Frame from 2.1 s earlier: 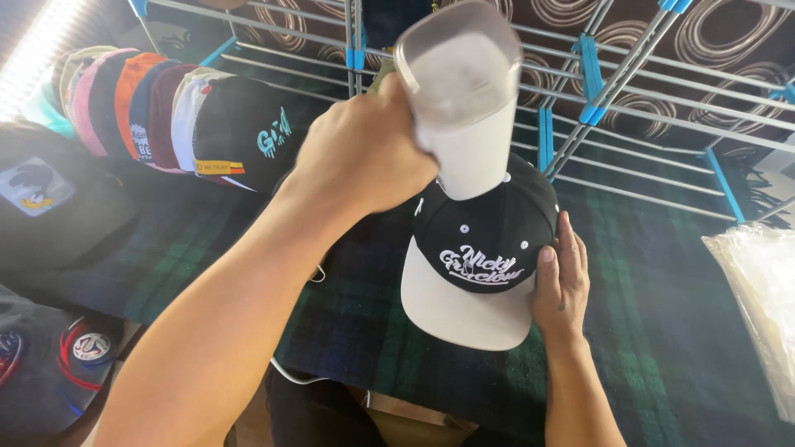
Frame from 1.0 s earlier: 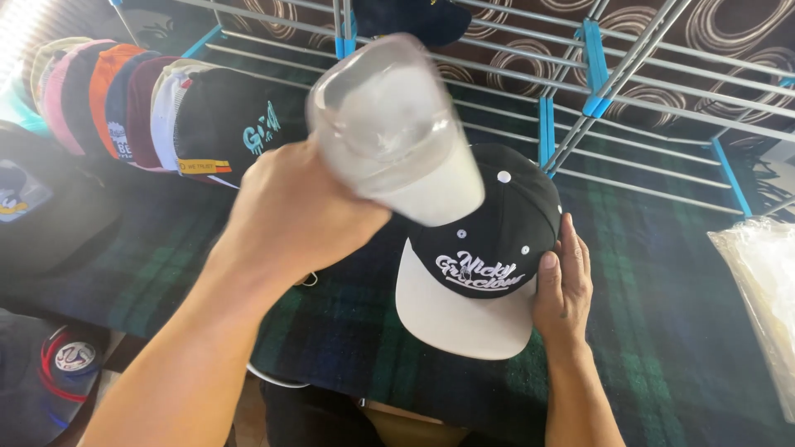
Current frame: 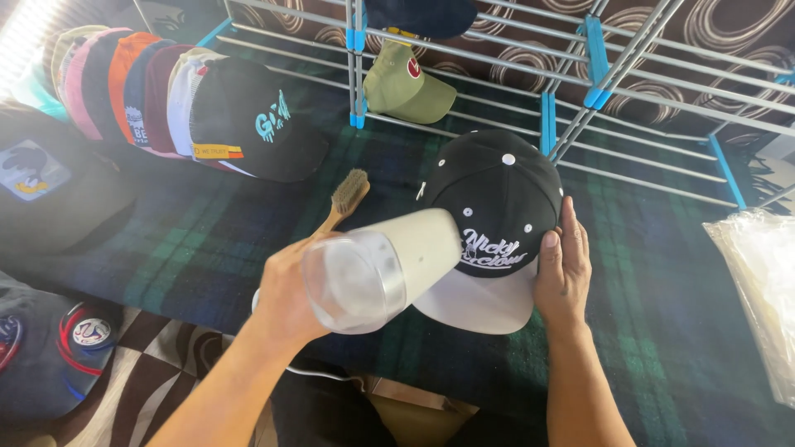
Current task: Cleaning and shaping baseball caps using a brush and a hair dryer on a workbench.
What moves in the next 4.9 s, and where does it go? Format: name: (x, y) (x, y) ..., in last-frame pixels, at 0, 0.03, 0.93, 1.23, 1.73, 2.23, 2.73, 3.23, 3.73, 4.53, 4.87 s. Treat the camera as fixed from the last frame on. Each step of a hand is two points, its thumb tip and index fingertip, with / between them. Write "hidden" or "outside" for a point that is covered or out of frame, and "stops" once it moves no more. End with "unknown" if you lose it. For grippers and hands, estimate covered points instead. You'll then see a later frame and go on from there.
white handheld steamer-style dryer: (379, 267) (380, 262) (511, 278) (609, 149) (653, 333) (708, 339) (662, 200) (636, 269) (656, 172) (632, 310) (634, 326)
black cap with white brim: (487, 231) (488, 230) (520, 197) (502, 251) (501, 235) (501, 235) (501, 235) (486, 228) stops
left hand: (364, 270)/(345, 255) (364, 262)/(344, 250) (438, 258)/(437, 240) (512, 163)/(525, 135) (550, 303)/(562, 307) (645, 378)/(628, 313) (476, 351)/(450, 305) (437, 312)/(400, 272) (439, 312)/(402, 273) (436, 311)/(399, 274) (427, 308)/(400, 273)
right hand: (554, 237)/(570, 202) (554, 237)/(571, 202) (559, 237)/(565, 208) (571, 232)/(558, 214) (650, 425)/(631, 407) (653, 386)/(610, 325) (621, 247)/(616, 268) (604, 309)/(616, 280) (619, 228)/(625, 234) (598, 337)/(596, 338) (596, 422)/(602, 364)

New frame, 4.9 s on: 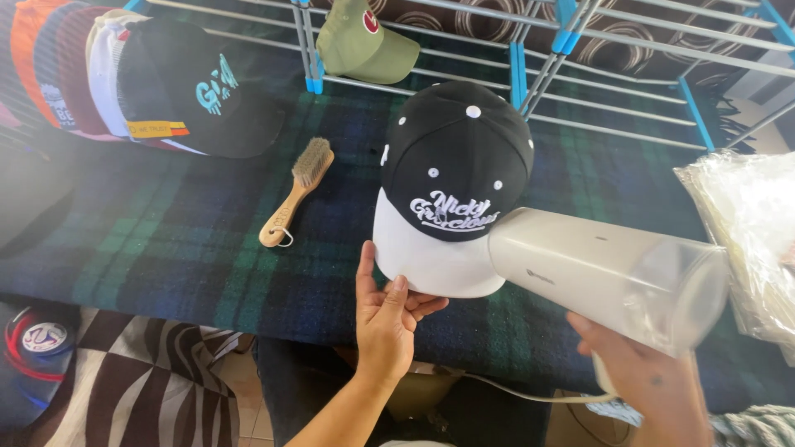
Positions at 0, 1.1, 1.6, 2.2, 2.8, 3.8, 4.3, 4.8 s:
white handheld steamer-style dryer: (606, 279) (378, 206) (498, 247) (624, 234) (516, 253) (382, 203) (615, 281) (563, 210)
black cap with white brim: (452, 194) (459, 166) (448, 185) (453, 189) (453, 189) (464, 175) (454, 190) (430, 194)
left hand: (397, 280)/(368, 246) (334, 279)/(395, 247) (333, 281)/(396, 250) (385, 271)/(395, 249) (381, 271)/(398, 248) (330, 275)/(401, 243) (370, 266)/(402, 243) (392, 268)/(400, 241)
right hand: (571, 378)/(576, 320) (405, 253)/(455, 231) (505, 310)/(550, 287) (613, 279)/(648, 327) (519, 306)/(532, 261) (409, 252)/(449, 233) (672, 343)/(683, 290) unknown

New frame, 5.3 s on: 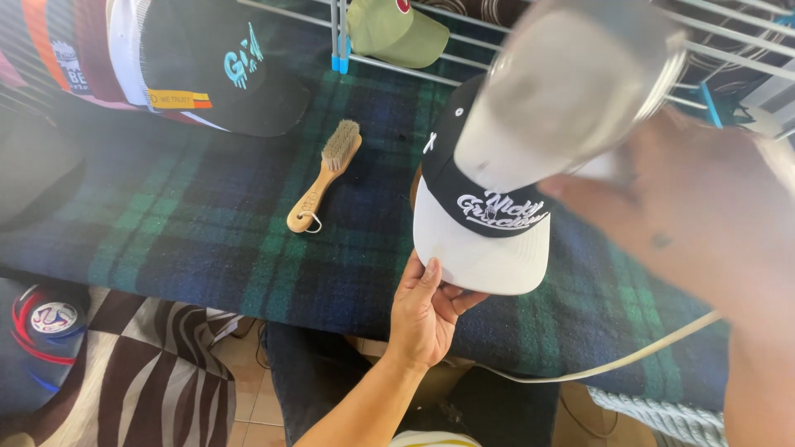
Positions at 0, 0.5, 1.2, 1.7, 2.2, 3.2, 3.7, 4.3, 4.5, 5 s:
white handheld steamer-style dryer: (571, 102) (421, 250) (685, 77) (600, 223) (531, 300) (660, 213) (653, 259) (622, 259) (637, 243) (624, 283)
black cap with white brim: (484, 201) (502, 174) (498, 186) (489, 182) (497, 177) (491, 186) stops
right hand: (553, 176)/(608, 151) (508, 267)/(489, 240) (667, 131)/(683, 97) (608, 284)/(654, 291) (569, 321)/(587, 288) (639, 251)/(635, 282) (630, 282)/(616, 275) (591, 272)/(588, 264) (611, 253)/(611, 248) (605, 303)/(591, 289)

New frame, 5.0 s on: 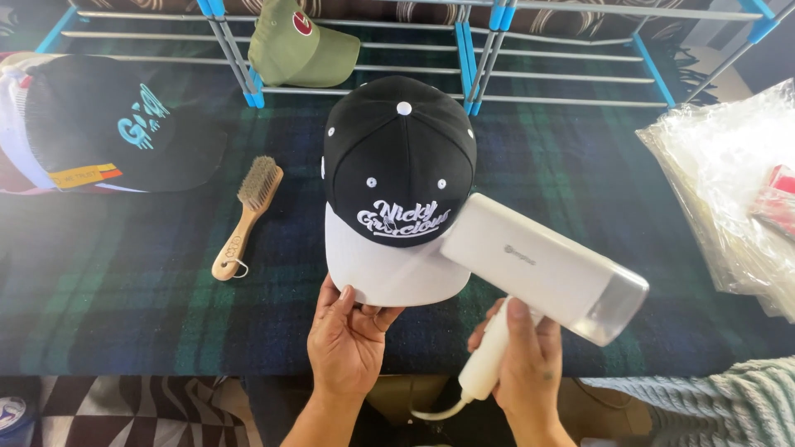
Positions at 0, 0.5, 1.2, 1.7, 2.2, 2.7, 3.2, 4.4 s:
white handheld steamer-style dryer: (537, 273) (551, 210) (546, 183) (524, 30) (505, 23) (538, 123) (494, 3) (555, 81)
left hand: (346, 290)/(346, 258) (350, 289)/(349, 255) (349, 288)/(348, 255) (350, 286)/(349, 256) (349, 288)/(345, 266) (295, 106)/(305, 92) (343, 77)/(368, 115) (358, 126)/(361, 107)
right hand: (518, 299)/(511, 283) (529, 230)/(532, 227) (547, 198)/(544, 210) (524, 77)/(540, 69) (519, 36)/(524, 65) (547, 129)/(545, 150) (510, 26)/(512, 42) (561, 97)/(554, 113)

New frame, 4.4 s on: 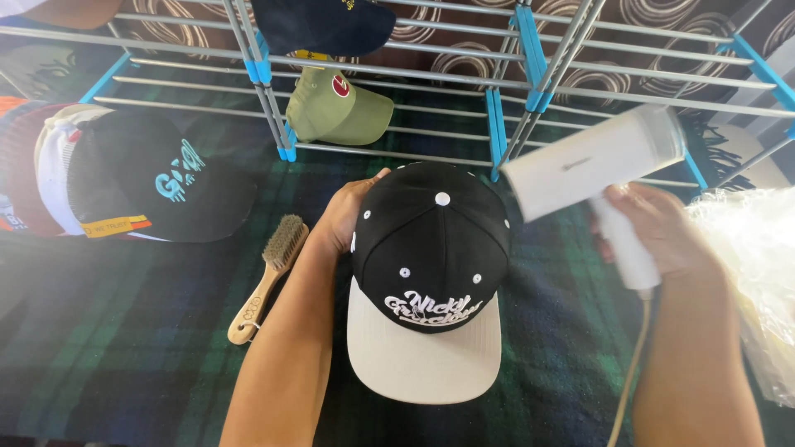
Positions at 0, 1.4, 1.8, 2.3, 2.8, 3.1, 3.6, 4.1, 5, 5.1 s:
white handheld steamer-style dryer: (596, 171) (559, 199) (681, 276) (269, 264) (423, 102) (448, 98) (363, 91) (291, 166) (270, 189) (267, 218)
black cap with white brim: (429, 283) (430, 281) (435, 319) (435, 319) (430, 286) (430, 281) stops
left hand: (389, 194)/(394, 175) (392, 188)/(395, 186) (340, 222)/(365, 222) (335, 356)/(321, 291) (374, 158)/(370, 136) (402, 127)/(396, 111) (329, 123)/(327, 123) (282, 202)/(269, 190) (274, 257)/(258, 242) (276, 280)/(263, 275)
right hand: (604, 189)/(593, 200) (570, 209)/(565, 239) (659, 320)/(642, 321) (326, 420)/(324, 354) (516, 206)/(494, 193) (496, 170)/(465, 173) (487, 159)/(464, 163) (482, 155)/(460, 160) (500, 181)/(480, 168) (503, 181)/(483, 168)

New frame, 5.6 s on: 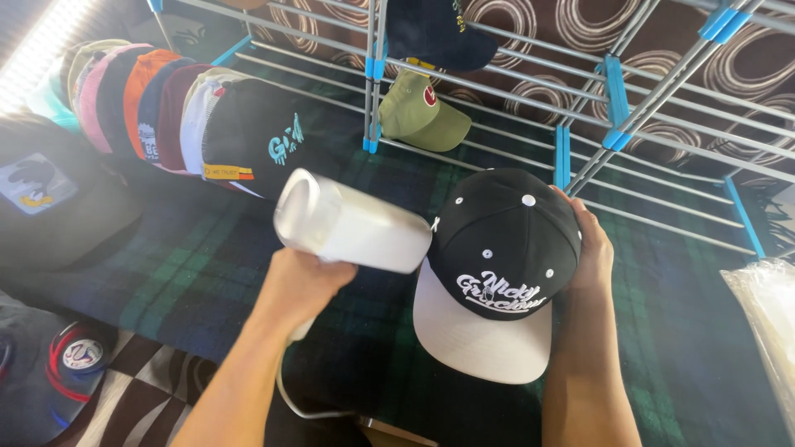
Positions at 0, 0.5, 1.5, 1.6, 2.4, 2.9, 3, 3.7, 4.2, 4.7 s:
white handheld steamer-style dryer: (350, 228) (505, 100) (469, 103) (521, 101) (423, 145) (379, 184) (390, 208) (401, 307) (646, 429) (678, 315)
left hand: (361, 267)/(343, 273) (455, 134)/(447, 136) (440, 156)/(432, 142) (468, 144)/(472, 128) (407, 169)/(392, 169) (386, 227)/(363, 215) (399, 243)/(376, 238) (400, 360)/(353, 341) outside/(603, 438) (705, 340)/(671, 344)
right hand: (589, 200)/(569, 184) (580, 206)/(557, 194) (551, 233)/(568, 202) (552, 233)/(568, 203) (572, 209)/(559, 206) (600, 226)/(571, 236) (600, 236)/(567, 251) (584, 283)/(571, 255) outside (697, 445)/(680, 439)

